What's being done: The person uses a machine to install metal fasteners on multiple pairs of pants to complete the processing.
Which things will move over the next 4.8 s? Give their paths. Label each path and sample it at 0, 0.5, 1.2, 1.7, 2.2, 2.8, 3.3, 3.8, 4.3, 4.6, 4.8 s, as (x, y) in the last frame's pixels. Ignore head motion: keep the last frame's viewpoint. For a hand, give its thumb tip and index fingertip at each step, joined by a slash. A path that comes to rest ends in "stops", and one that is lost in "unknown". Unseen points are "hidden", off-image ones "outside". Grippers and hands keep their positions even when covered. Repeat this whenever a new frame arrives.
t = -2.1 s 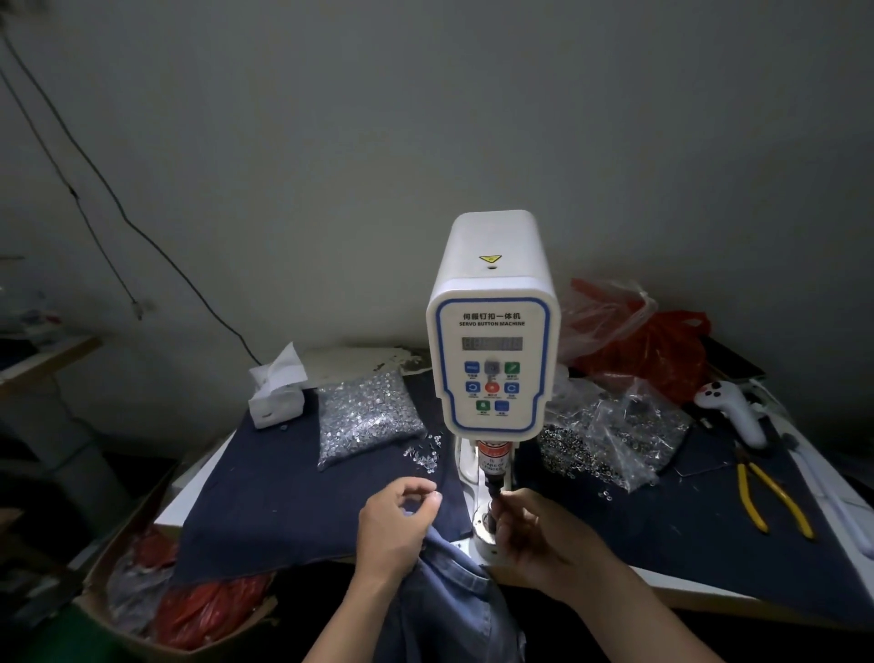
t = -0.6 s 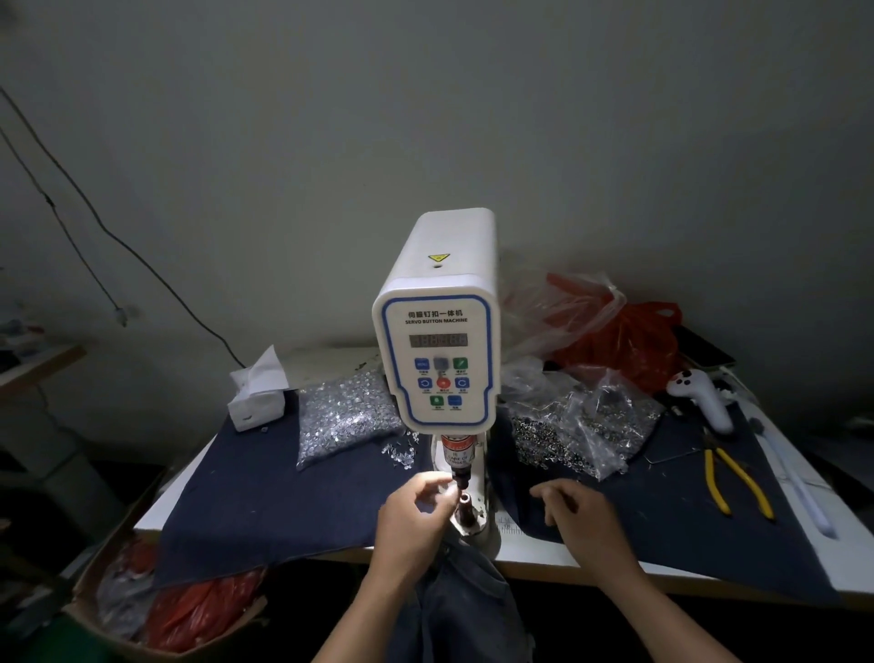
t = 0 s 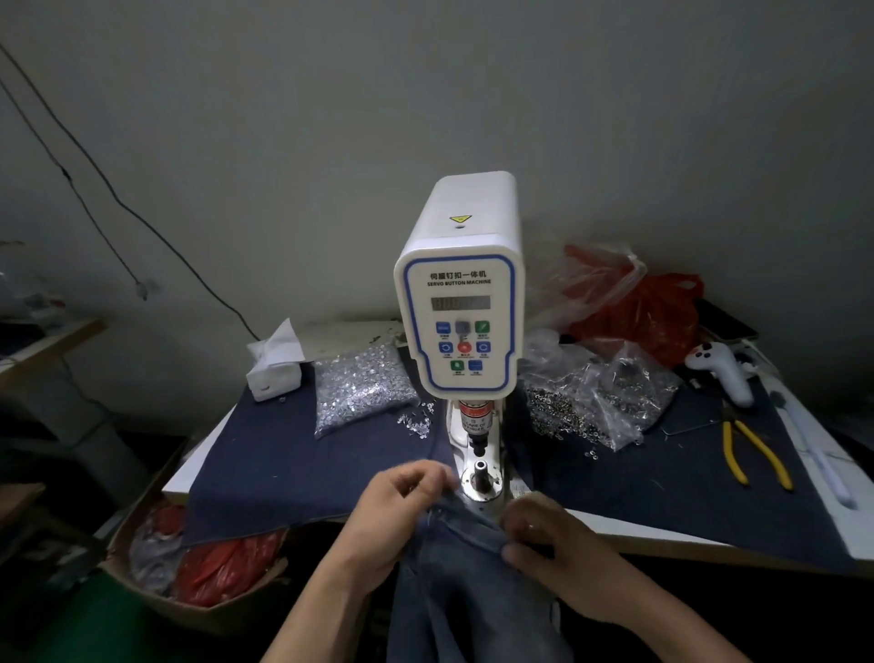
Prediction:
blue denim jeans: (475, 585) (487, 590) (506, 563) (493, 531) (487, 537) (485, 546) (489, 548) (456, 541) (442, 533) stops
left hand: (450, 462)/(458, 478) (454, 508)/(451, 522) (457, 482)/(457, 516) (435, 467)/(433, 492) (430, 461)/(435, 488) (434, 464)/(433, 485) (434, 464)/(432, 486) (400, 447)/(410, 455) (409, 430)/(413, 430) stops
right hand: (504, 551)/(516, 550) (519, 543)/(534, 540) (514, 520)/(519, 518) (504, 468)/(504, 487) (505, 462)/(493, 473) (509, 464)/(494, 473) (509, 464)/(494, 473) (570, 417)/(567, 437) (576, 427)/(580, 426) (576, 426)/(578, 428) (582, 421)/(582, 424)

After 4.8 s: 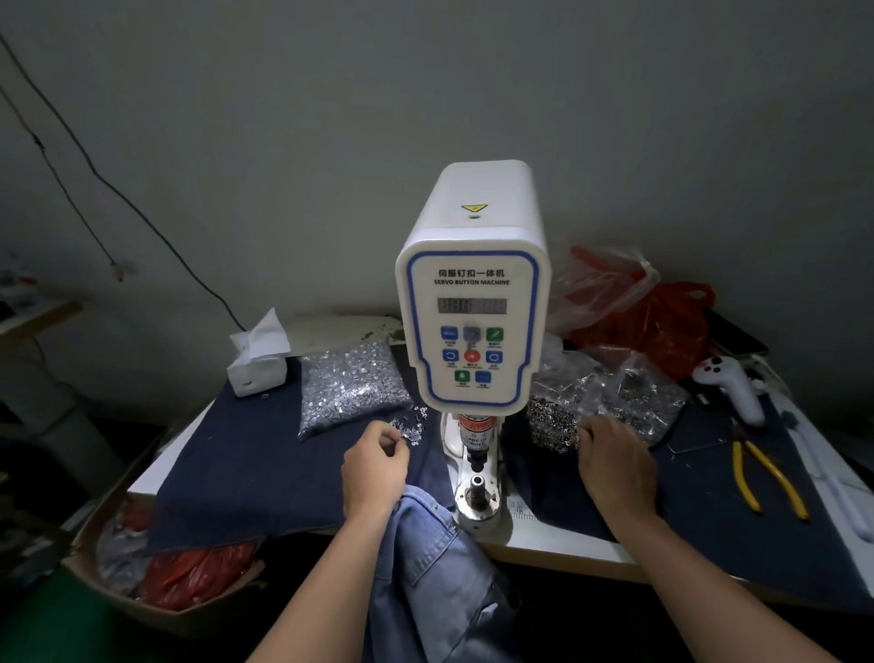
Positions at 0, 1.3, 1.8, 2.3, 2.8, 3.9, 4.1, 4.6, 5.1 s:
blue denim jeans: (437, 581) (437, 581) (437, 581) (437, 581) (437, 581) (530, 629) (515, 617) (489, 578) (481, 580)
left hand: (399, 443)/(402, 442) (441, 467)/(442, 468) (459, 474)/(462, 473) (476, 475)/(476, 480) (460, 469)/(466, 474) (473, 554)/(459, 575) (438, 503)/(448, 537) (433, 471)/(429, 502) (434, 469)/(441, 501)
right hand: (587, 436)/(586, 439) (478, 471)/(486, 478) (482, 465)/(482, 474) (548, 462)/(530, 471) (518, 483)/(506, 487) (514, 515)/(525, 530) (528, 516)/(530, 522) (513, 486)/(519, 500) (515, 477)/(522, 496)

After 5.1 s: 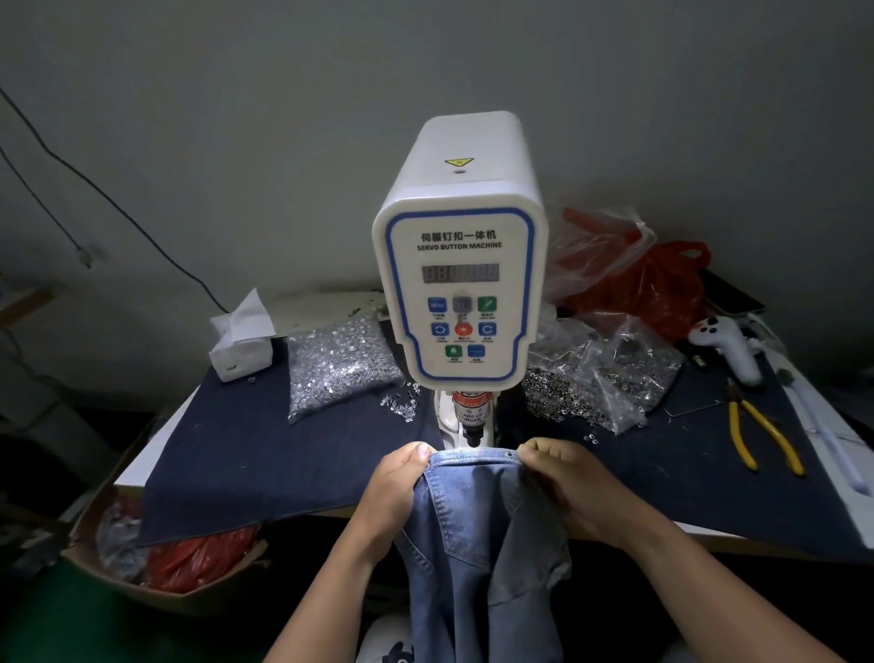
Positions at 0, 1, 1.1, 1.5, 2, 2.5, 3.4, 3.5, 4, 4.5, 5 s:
blue denim jeans: (482, 558) (481, 560) (481, 561) (480, 571) (510, 611) (508, 609) (482, 587) (482, 587) (454, 593) (455, 577) (455, 577)
left hand: (429, 445)/(438, 477) (430, 447)/(438, 480) (430, 446)/(437, 481) (427, 447)/(443, 477) (424, 491)/(427, 479) (414, 501)/(429, 476) (403, 503)/(415, 499) (402, 503)/(414, 500) (377, 442)/(387, 449) (411, 407)/(402, 417) (408, 406)/(412, 414)
right hand: (512, 449)/(520, 467) (515, 452)/(522, 469) (515, 452)/(521, 469) (510, 456)/(515, 474) (533, 497)/(512, 487) (578, 402)/(565, 405) (577, 386)/(570, 382) (571, 385)/(572, 387) (477, 447)/(477, 448) (473, 450)/(475, 457) (479, 448)/(481, 451)

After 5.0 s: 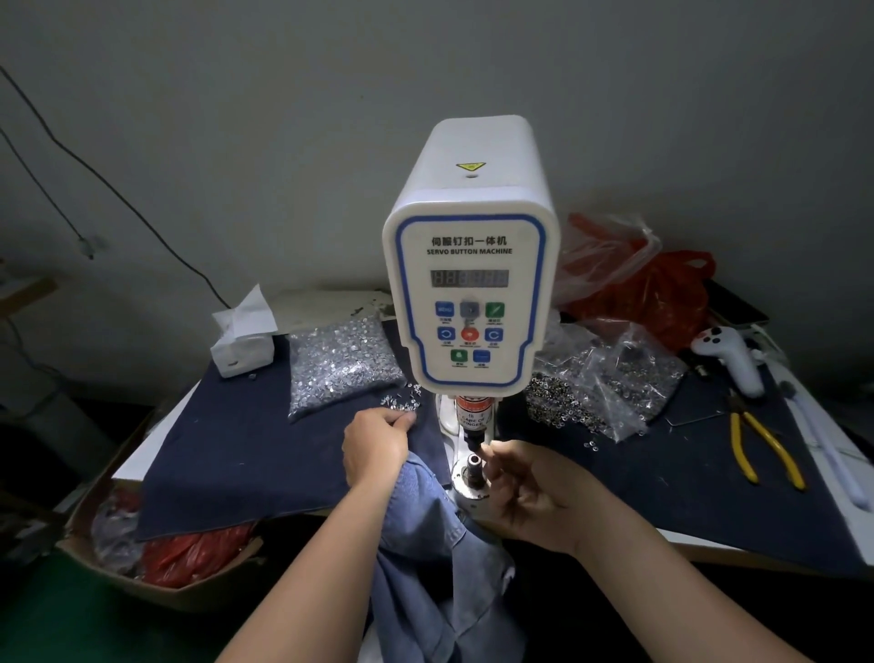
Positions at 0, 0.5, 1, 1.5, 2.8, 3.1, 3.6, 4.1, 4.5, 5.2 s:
blue denim jeans: (441, 567) (441, 567) (441, 567) (441, 567) (548, 642) (516, 608) (494, 571) (491, 562) (491, 559) outside
left hand: (408, 408)/(412, 416) (452, 447)/(456, 449) (473, 449)/(475, 456) (480, 447)/(473, 455) (480, 529)/(479, 526) (460, 478)/(460, 490) (451, 448)/(452, 470) (455, 450)/(455, 469) (456, 450)/(456, 472) (422, 509)/(432, 495)
right hand: (479, 453)/(482, 457) (515, 458)/(503, 465) (531, 462)/(518, 472) (529, 466)/(517, 474) (502, 513)/(513, 519) (512, 491)/(528, 504) (505, 446)/(517, 474) (508, 447)/(524, 477) (507, 447)/(524, 478) (493, 498)/(480, 522)

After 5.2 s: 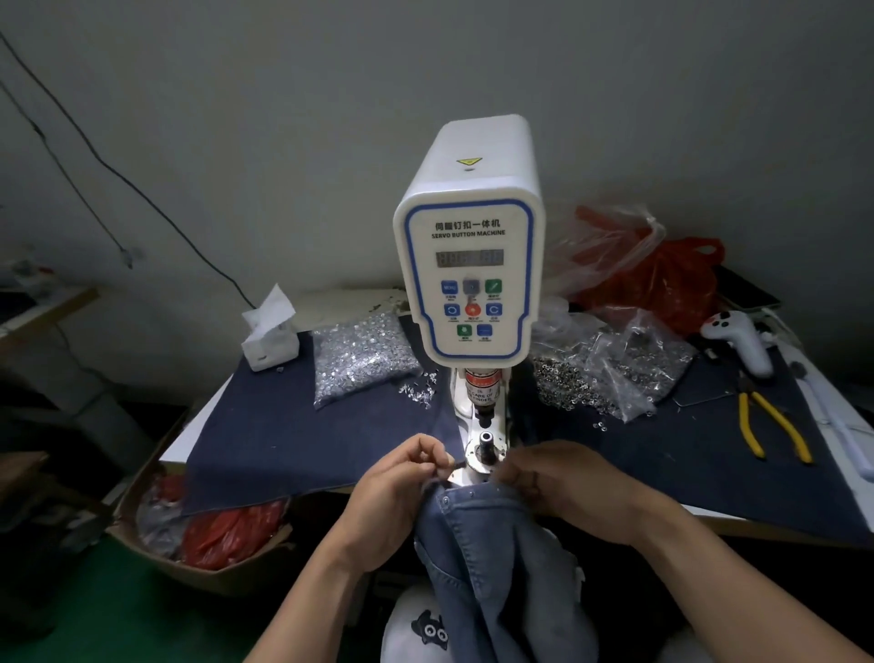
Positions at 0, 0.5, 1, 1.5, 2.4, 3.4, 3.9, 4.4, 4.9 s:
blue denim jeans: (503, 574) (466, 571) (490, 577) (556, 564) (506, 542) (454, 530) (452, 531) (451, 539) (451, 546)
left hand: (437, 476)/(446, 464) (366, 443)/(360, 435) (445, 464)/(454, 433) (447, 456)/(435, 492) (454, 449)/(454, 457) (434, 424)/(422, 442) stops
right hand: (502, 464)/(490, 487) (490, 502)/(506, 527) (443, 499)/(463, 486) (576, 453)/(571, 472) (549, 447)/(551, 457) (592, 378)/(589, 390) (563, 386)/(557, 393) (516, 418)/(519, 433) (486, 422)/(485, 429)

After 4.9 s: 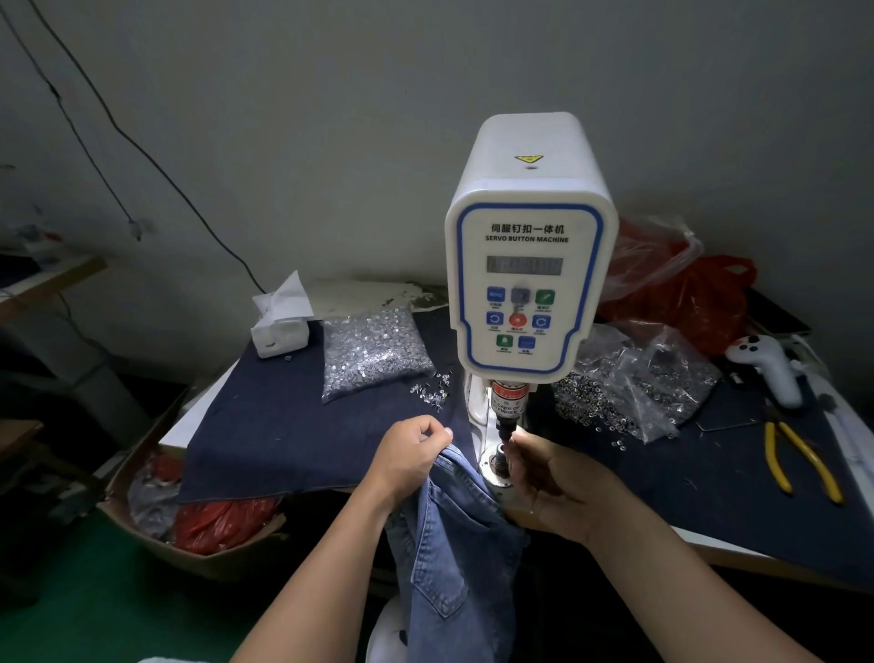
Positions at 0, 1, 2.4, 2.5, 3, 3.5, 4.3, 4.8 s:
blue denim jeans: (457, 558) (479, 586) (440, 545) (440, 545) (440, 545) (440, 545) (475, 611) (485, 610)
left hand: (449, 431)/(441, 451) (452, 415)/(457, 439) (414, 390)/(419, 396) (410, 390)/(417, 396) (483, 465)/(489, 462) (495, 480)/(505, 474) (459, 468)/(462, 478) (461, 467)/(465, 476)
right hand: (505, 434)/(505, 442) (486, 557)/(499, 551) (554, 448)/(561, 469) (555, 447)/(562, 469) (485, 465)/(482, 478) (507, 474)/(500, 482) (506, 446)/(517, 451) (506, 448)/(511, 444)

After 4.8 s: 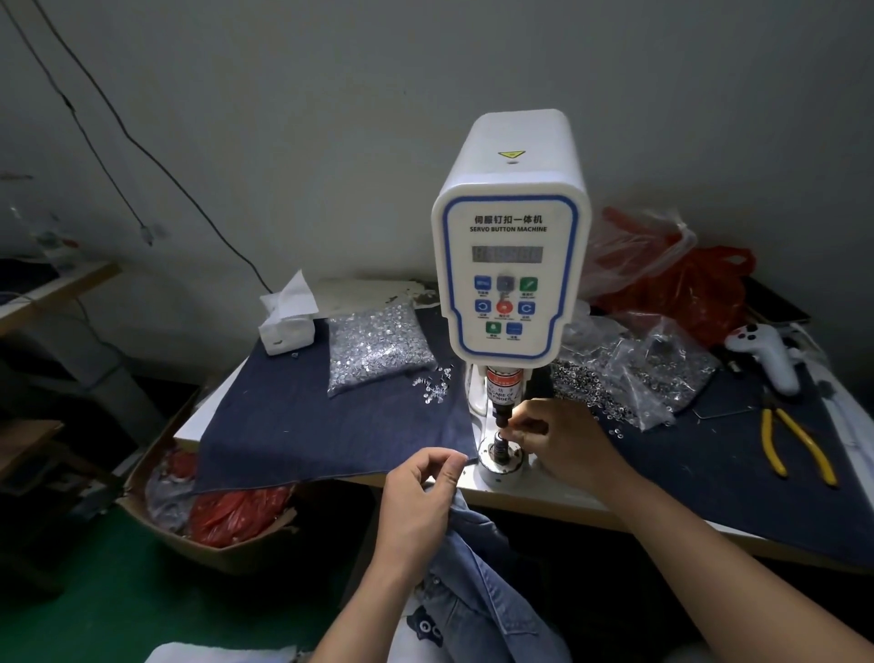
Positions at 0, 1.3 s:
blue denim jeans: (485, 591) (519, 594)
left hand: (460, 453)/(464, 463) (471, 425)/(490, 435)
right hand: (503, 436)/(509, 432) (514, 510)/(503, 498)

